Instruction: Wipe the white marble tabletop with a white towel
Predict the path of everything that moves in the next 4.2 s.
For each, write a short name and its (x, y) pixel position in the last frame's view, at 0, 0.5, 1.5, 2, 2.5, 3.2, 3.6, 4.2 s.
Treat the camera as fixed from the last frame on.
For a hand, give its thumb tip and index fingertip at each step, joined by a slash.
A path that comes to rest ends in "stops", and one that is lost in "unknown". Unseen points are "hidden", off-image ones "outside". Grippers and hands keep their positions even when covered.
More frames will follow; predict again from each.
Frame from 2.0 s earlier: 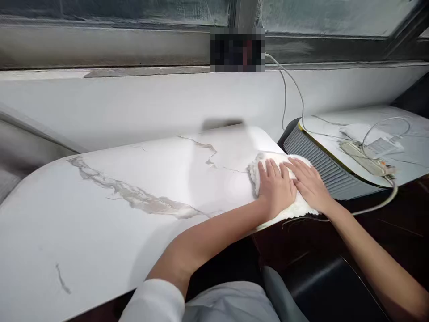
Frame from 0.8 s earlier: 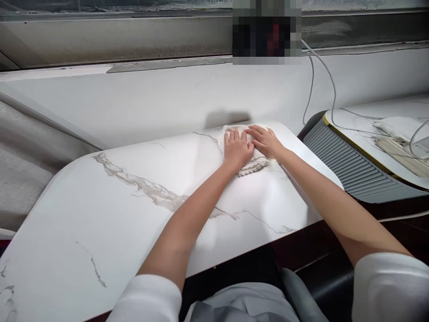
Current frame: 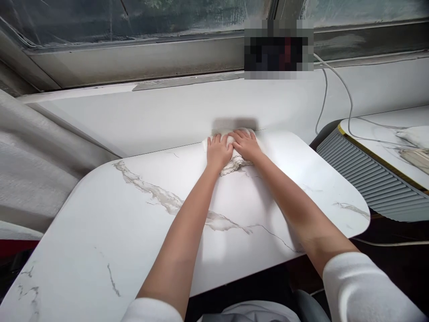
white towel: (230, 153) (228, 175) (201, 232) (191, 169) (176, 163) (159, 202) (130, 283) (127, 222)
left hand: (229, 143)/(227, 136) (227, 165)/(223, 154) (193, 217)/(193, 198) (188, 161)/(190, 152) (171, 156)/(173, 147) (149, 196)/(155, 183) (118, 264)/(135, 245) (112, 209)/(121, 193)
right hand: (234, 142)/(228, 135) (231, 164)/(226, 153) (200, 216)/(195, 196) (195, 159)/(191, 151) (177, 153)/(175, 147) (158, 195)/(157, 180) (134, 285)/(126, 242) (118, 216)/(123, 195)

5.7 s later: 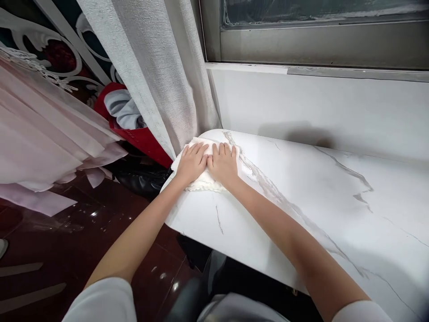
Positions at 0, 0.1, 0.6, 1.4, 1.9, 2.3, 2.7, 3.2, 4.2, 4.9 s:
white towel: (206, 165) (203, 171) (185, 213) (226, 151) (241, 147) (241, 167) (225, 217) (259, 245) (272, 152) (306, 182)
left hand: (205, 154)/(209, 146) (202, 162)/(206, 152) (182, 201)/(184, 184) (224, 140)/(228, 135) (240, 135)/(244, 130) (240, 155)/(243, 146) (223, 202)/(226, 184) (258, 229)/(256, 203) (273, 141)/(273, 135) (308, 170)/(303, 156)
right hand: (210, 155)/(214, 144) (208, 162)/(211, 150) (186, 203)/(190, 181) (230, 143)/(229, 135) (246, 139)/(246, 131) (246, 159)/(247, 148) (229, 207)/(230, 186) (264, 235)/(259, 207) (281, 145)/(275, 134) (317, 172)/(306, 159)

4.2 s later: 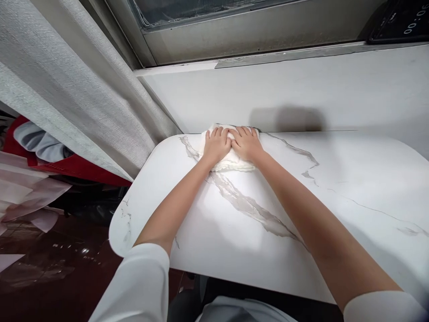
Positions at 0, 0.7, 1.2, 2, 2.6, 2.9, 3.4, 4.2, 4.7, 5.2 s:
white towel: (231, 148) (263, 171) (288, 257) (310, 201) (312, 154) (337, 158) (371, 209) outside (399, 183) (363, 155)
left hand: (227, 137)/(228, 131) (260, 159)/(256, 146) (281, 237)/(278, 209) (313, 184)/(308, 165) (315, 136)/(309, 129) (346, 140)/(335, 130) (389, 194)/(369, 171) outside (412, 169)/(397, 151) (382, 137)/(373, 129)
right hand: (234, 140)/(229, 130) (268, 160)/(260, 148) (296, 238)/(283, 208) (327, 180)/(308, 165) (321, 135)/(310, 128) (351, 138)/(338, 130) (394, 191)/(371, 172) outside (411, 162)/(389, 148) (380, 134)/(367, 125)

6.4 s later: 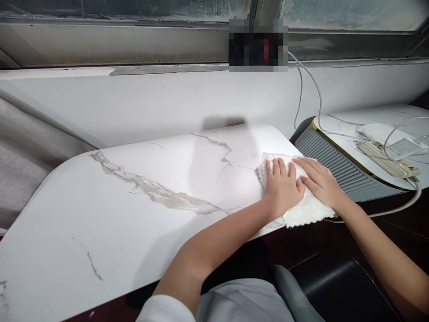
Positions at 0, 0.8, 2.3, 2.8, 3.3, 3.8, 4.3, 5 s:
white towel: (297, 189) (264, 196) (217, 152) (227, 203) (208, 244) (192, 182) (181, 153) (143, 179)
left hand: (300, 179)/(290, 163) (262, 183)/(257, 166) (213, 141)/(212, 133) (225, 189)/(222, 172) (200, 227)/(198, 200) (187, 165)/(185, 156) (173, 136)/(177, 136) (136, 164)/(139, 155)
right hand: (300, 175)/(290, 162) (264, 178)/(255, 164) (218, 139)/(213, 131) (229, 186)/(223, 170) (207, 238)/(200, 204) (191, 169)/(187, 156) (181, 143)/(183, 133) (139, 172)/(145, 155)

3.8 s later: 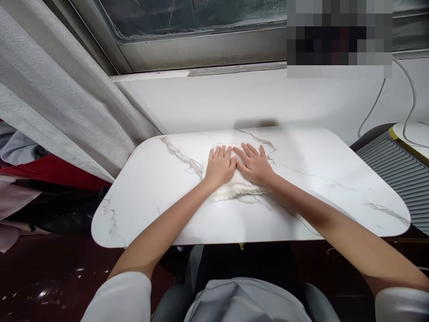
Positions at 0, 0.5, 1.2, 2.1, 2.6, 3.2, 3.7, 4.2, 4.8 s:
white towel: (235, 173) (226, 146) (194, 162) (152, 212) (177, 155) (163, 150) (142, 180) (130, 226) (143, 202)
left hand: (233, 156)/(231, 148) (224, 129)/(225, 130) (192, 149)/(193, 143) (142, 192)/(155, 181) (168, 137)/(176, 138) (154, 137)/(161, 136) (133, 166)/(142, 161) (121, 212)/(128, 196) (139, 187)/(144, 176)
right hand: (236, 160)/(233, 149) (228, 137)/(230, 128) (194, 155)/(199, 142) (141, 217)/(144, 193) (176, 148)/(182, 138) (161, 144)/(167, 134) (140, 174)/(147, 159) (123, 225)/(128, 199) (140, 198)/(142, 179)

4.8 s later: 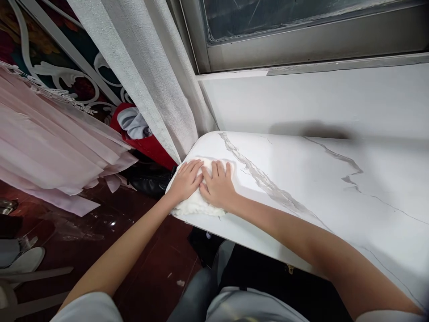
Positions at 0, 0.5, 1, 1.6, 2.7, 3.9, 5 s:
white towel: (200, 187) (215, 150) (231, 146) (224, 188) (259, 168) (305, 175) (385, 243)
left hand: (201, 174)/(204, 165) (215, 139)/(217, 134) (231, 135)/(233, 131) (225, 174)/(227, 164) (260, 155)/(260, 147) (307, 160)/(300, 148) (399, 225)/(376, 193)
right hand: (201, 184)/(203, 167) (215, 145)/(217, 136) (231, 142)/(233, 133) (224, 185)/(228, 168) (263, 165)/(261, 151) (312, 167)/(304, 154) (396, 226)/(373, 201)

